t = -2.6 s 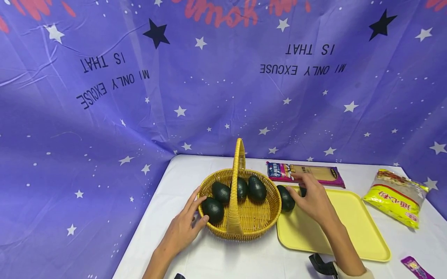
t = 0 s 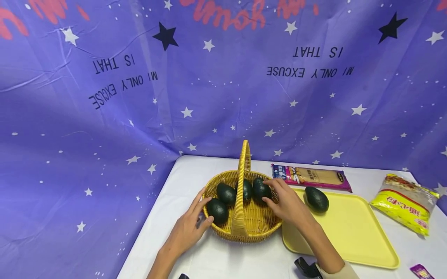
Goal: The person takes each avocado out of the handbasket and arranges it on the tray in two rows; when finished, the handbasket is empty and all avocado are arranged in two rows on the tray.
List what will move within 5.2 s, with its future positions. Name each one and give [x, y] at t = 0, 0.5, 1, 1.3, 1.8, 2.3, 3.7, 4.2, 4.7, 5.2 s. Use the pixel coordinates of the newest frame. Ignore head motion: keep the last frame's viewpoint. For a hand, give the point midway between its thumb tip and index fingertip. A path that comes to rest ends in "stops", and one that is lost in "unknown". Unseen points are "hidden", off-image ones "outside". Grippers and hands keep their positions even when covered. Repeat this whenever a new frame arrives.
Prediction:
dark green avocado: [262, 191] [262, 191] [260, 193] [261, 194] [260, 194] [260, 195] [262, 193] [264, 189] [269, 189] [278, 187]
right hand: [263, 191] [258, 193] [256, 194] [256, 195] [255, 197] [254, 198] [256, 196] [260, 193] [265, 193] [273, 192]

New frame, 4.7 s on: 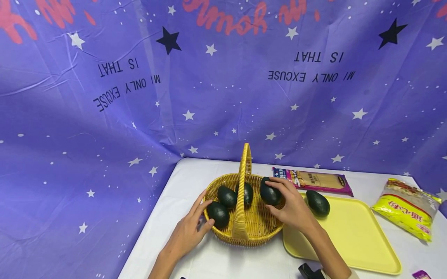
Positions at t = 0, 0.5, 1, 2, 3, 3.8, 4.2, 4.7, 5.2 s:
dark green avocado: [270, 191] [278, 190] [284, 190] [294, 191] [307, 190] [321, 189] [325, 189] [333, 188] [342, 188]
right hand: [266, 196] [274, 195] [280, 193] [290, 194] [303, 193] [317, 191] [321, 192] [329, 191] [338, 192]

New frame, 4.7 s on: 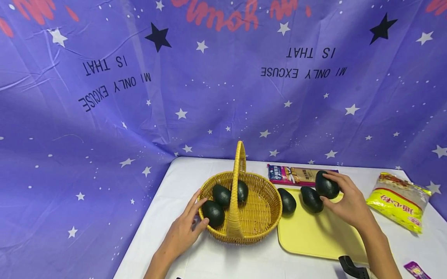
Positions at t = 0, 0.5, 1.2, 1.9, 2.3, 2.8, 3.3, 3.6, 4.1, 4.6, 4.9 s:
dark green avocado: [327, 184] [335, 184] [342, 187] [344, 191] [343, 193] [342, 196] [341, 199] [340, 199] [340, 199] [337, 199] [335, 198]
right hand: [323, 188] [332, 188] [338, 189] [341, 193] [340, 195] [338, 199] [337, 201] [336, 202] [335, 201] [333, 200] [332, 200]

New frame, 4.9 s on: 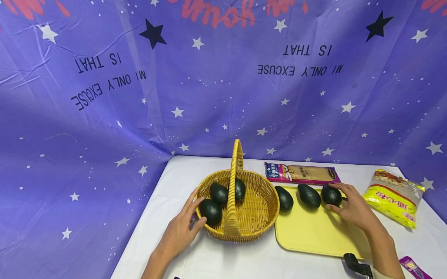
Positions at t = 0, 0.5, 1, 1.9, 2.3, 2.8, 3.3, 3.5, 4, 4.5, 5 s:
dark green avocado: [332, 195] [323, 194] stops
right hand: [328, 197] [328, 195] [330, 191] [315, 187] [309, 188] [301, 189] [293, 192] [292, 193] [288, 193] [279, 194] [270, 194]

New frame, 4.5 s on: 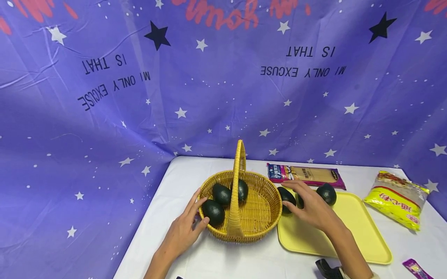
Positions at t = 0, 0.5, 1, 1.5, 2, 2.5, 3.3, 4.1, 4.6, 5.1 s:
right hand: [282, 195] [273, 195] [266, 196] [259, 196] [252, 198] [247, 197] [242, 196] [237, 196] [238, 199] [239, 200]

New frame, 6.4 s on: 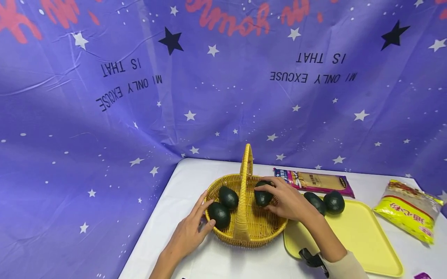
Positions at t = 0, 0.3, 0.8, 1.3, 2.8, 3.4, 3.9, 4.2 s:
dark green avocado: [264, 194] [267, 194] [274, 195] [279, 197] [304, 206] [306, 212] [305, 222] [304, 226]
right hand: [260, 200] [264, 200] [270, 200] [277, 203] [301, 212] [304, 218] [303, 228] [302, 233]

